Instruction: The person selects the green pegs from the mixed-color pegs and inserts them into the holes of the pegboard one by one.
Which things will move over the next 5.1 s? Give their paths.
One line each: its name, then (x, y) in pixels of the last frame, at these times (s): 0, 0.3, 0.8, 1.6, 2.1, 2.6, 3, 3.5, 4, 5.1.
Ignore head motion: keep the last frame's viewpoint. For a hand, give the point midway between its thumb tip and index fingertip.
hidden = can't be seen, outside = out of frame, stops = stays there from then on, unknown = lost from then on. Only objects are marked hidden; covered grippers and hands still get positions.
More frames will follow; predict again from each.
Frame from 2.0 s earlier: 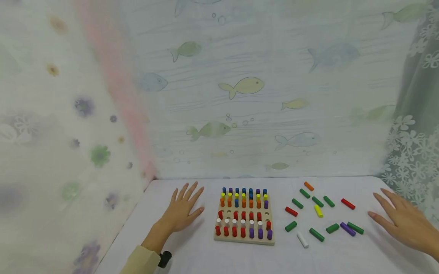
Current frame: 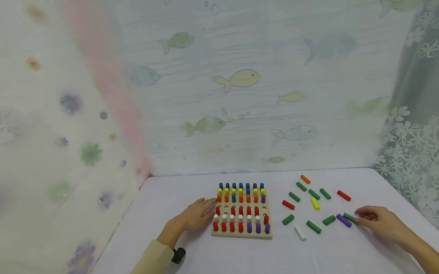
green wooden peg: (350, 218) (350, 218) (348, 214) (346, 213) (334, 204) (318, 202) (307, 202) (295, 202) (281, 203) (251, 202)

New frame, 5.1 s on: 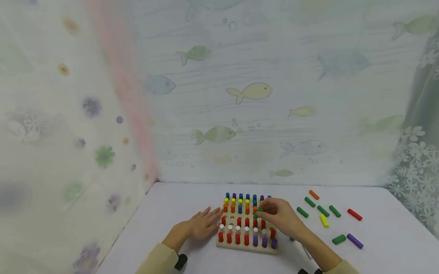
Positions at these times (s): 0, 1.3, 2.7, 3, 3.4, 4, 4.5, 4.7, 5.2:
green wooden peg: (258, 213) (227, 213) (225, 214) stops
right hand: (255, 212) (226, 207) (221, 214) (221, 214) (228, 212) (251, 209) (283, 209) (294, 209) (327, 209)

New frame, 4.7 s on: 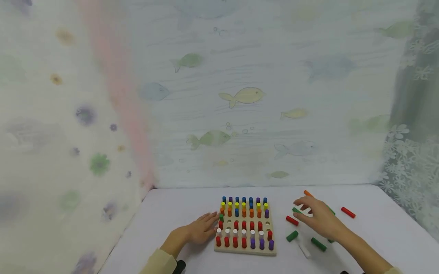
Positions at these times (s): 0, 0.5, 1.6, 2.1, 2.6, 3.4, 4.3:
green wooden peg: (329, 210) (329, 210) (327, 210) (328, 206) (318, 201) (296, 205) (266, 210)
right hand: (289, 209) (321, 207) (328, 212) (328, 209) (317, 203) (294, 205) (263, 208)

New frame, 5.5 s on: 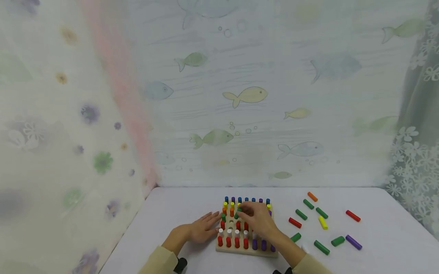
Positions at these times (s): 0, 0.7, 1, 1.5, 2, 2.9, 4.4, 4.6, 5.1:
green wooden peg: (238, 213) (234, 215) (232, 218) stops
right hand: (235, 211) (230, 214) (230, 214) (228, 216) (227, 216) (242, 218) (303, 208) (311, 205) (323, 204)

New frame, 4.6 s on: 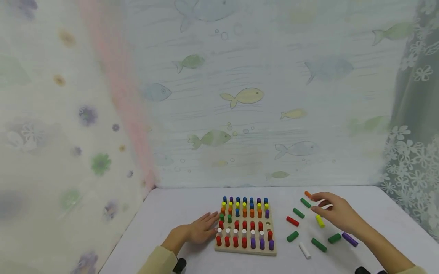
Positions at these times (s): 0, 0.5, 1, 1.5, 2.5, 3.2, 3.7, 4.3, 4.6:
green wooden peg: (319, 211) (319, 211) (319, 211) (318, 210) (318, 201) (303, 202) (288, 208) (273, 210) (262, 212)
right hand: (308, 203) (320, 203) (319, 209) (318, 209) (317, 202) (301, 203) (286, 208) (269, 210) (259, 211)

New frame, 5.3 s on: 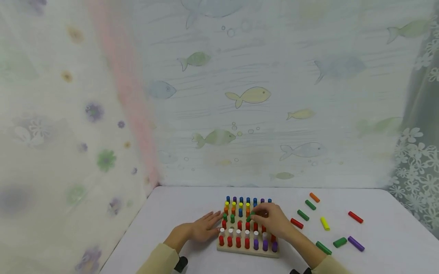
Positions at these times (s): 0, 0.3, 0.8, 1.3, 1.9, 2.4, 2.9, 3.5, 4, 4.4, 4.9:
green wooden peg: (250, 216) (247, 216) (243, 217) stops
right hand: (249, 215) (244, 215) (239, 216) (237, 218) (236, 218) (244, 217) (260, 215) (282, 212) (302, 206) (313, 202) (312, 203)

